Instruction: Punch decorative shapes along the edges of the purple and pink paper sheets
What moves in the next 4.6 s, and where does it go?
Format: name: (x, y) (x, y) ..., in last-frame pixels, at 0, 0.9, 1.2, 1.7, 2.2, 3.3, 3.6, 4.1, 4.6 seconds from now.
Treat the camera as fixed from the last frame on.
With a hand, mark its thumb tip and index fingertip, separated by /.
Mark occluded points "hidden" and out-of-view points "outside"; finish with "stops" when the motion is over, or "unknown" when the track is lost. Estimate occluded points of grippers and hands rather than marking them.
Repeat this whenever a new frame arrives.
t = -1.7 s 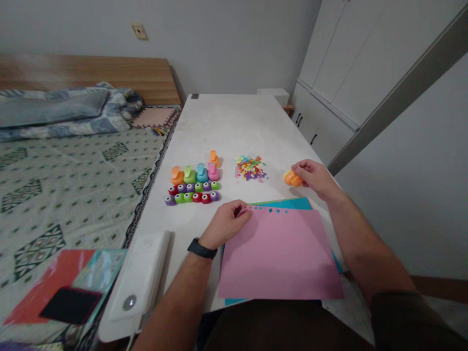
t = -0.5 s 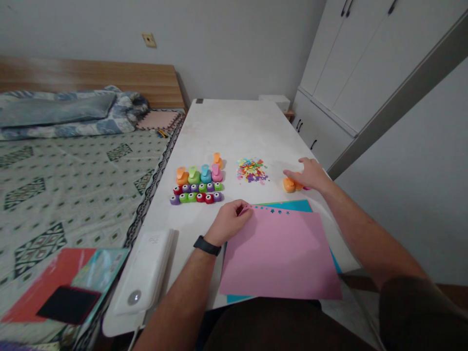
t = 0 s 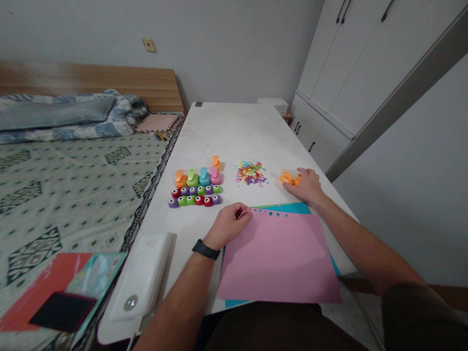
orange craft punch: (286, 178) (287, 160) (283, 158) stops
orange craft punch: (296, 180) (294, 167) (294, 163) (295, 159) (293, 156) stops
right hand: (285, 183)/(298, 170) (284, 160)/(293, 161) (287, 169)/(296, 157) (291, 166)/(301, 152) (297, 163)/(303, 152) (295, 159)/(302, 152) (295, 159)/(302, 152) (292, 155)/(299, 145) (237, 169)/(237, 156)

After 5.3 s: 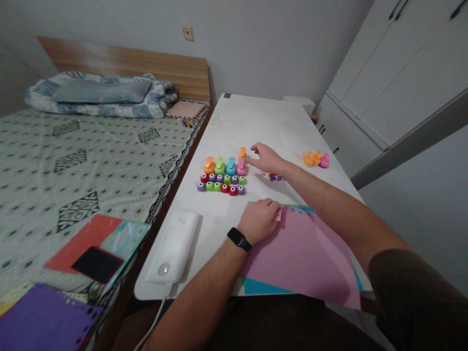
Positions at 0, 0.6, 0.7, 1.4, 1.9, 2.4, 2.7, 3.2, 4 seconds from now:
pink paper sheet: (306, 252) (306, 254) (306, 253) (301, 254) (301, 248) (298, 234) (298, 231) (297, 230) (294, 230)
orange craft punch: (242, 154) (242, 154) (242, 154) (242, 151) (265, 144) (311, 181) (317, 184) (307, 186) (306, 190)
left hand: (278, 213)/(278, 211) (280, 215)/(279, 214) (280, 215)/(278, 214) (276, 218)/(278, 215) (273, 208)/(275, 207) (270, 199)/(269, 202) (269, 196)/(267, 199) (268, 197)/(266, 200) (266, 196)/(263, 198)
right hand: (247, 161)/(251, 151) (246, 159)/(250, 151) (245, 157)/(248, 151) (239, 154)/(246, 152) (262, 142)/(268, 142) (314, 183)/(308, 172) (317, 186)/(313, 175) (306, 186)/(306, 179) (304, 187)/(303, 183)

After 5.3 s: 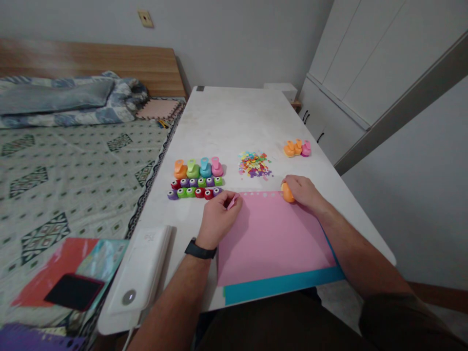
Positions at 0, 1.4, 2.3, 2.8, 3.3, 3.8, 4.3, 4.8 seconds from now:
pink paper sheet: (273, 234) (273, 235) (274, 237) (277, 250) (276, 252) stops
orange craft punch: (287, 192) (289, 194) (301, 178) (298, 174) (295, 193) (291, 181) (279, 174) (308, 166)
left hand: (241, 199)/(240, 202) (242, 199)/(241, 203) (242, 202)/(242, 204) (248, 208)/(249, 211) stops
right hand: (288, 178)/(283, 189) (288, 180)/(285, 189) (299, 170)/(300, 169) (295, 168)/(296, 166) (286, 185)/(285, 188) (287, 171)/(286, 175) (277, 163)/(276, 167) (302, 159)/(303, 161)

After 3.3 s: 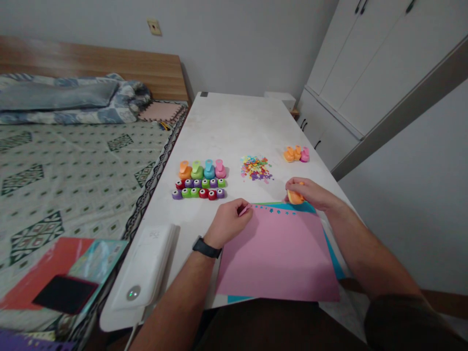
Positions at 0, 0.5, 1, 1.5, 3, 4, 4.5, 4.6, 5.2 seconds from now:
orange craft punch: (295, 195) (292, 184) (280, 177) (306, 171) (312, 156) hidden hidden hidden (312, 152)
right hand: (287, 187)/(286, 190) (287, 175)/(286, 178) (278, 167)/(277, 170) (301, 164)/(302, 166) (310, 149)/(315, 150) (298, 155)/(299, 147) (302, 161)/(303, 147) (303, 160)/(304, 147) (310, 160)/(310, 147)

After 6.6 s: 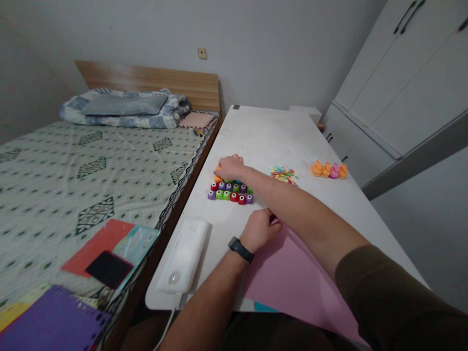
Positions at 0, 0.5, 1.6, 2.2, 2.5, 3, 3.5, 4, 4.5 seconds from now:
pink paper sheet: (307, 279) (310, 272) (305, 248) stops
orange craft punch: (218, 175) (229, 154) (329, 201) (329, 201) (329, 201) (328, 204) (327, 213) stops
left hand: (280, 222)/(283, 225) (279, 219)/(280, 223) (276, 208)/(273, 212) stops
right hand: (211, 174)/(221, 169) (226, 151)/(233, 150) (328, 195)/(327, 192) (331, 196)/(329, 193) (331, 196)/(329, 192) (329, 199)/(326, 195) (324, 201)/(319, 201) (320, 198)/(315, 203) (320, 197)/(316, 203)

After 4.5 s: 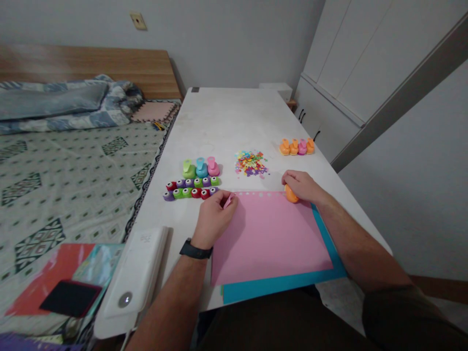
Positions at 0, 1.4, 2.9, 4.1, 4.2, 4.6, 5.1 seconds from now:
pink paper sheet: (268, 234) (269, 235) (270, 245) (268, 241) (268, 242) (269, 250) (273, 255)
orange craft punch: (291, 193) (289, 193) (298, 169) (282, 165) stops
left hand: (237, 198)/(235, 201) (238, 200)/(237, 203) (243, 206)/(243, 208) (239, 203)/(239, 205) (241, 205)/(241, 207) (244, 208)/(245, 211) (247, 218)/(251, 211)
right hand: (286, 178)/(283, 185) (283, 175)/(286, 183) (299, 151)/(298, 160) (285, 163)/(291, 164) (287, 175)/(291, 177) (301, 212)/(300, 210) (303, 215)/(303, 216)

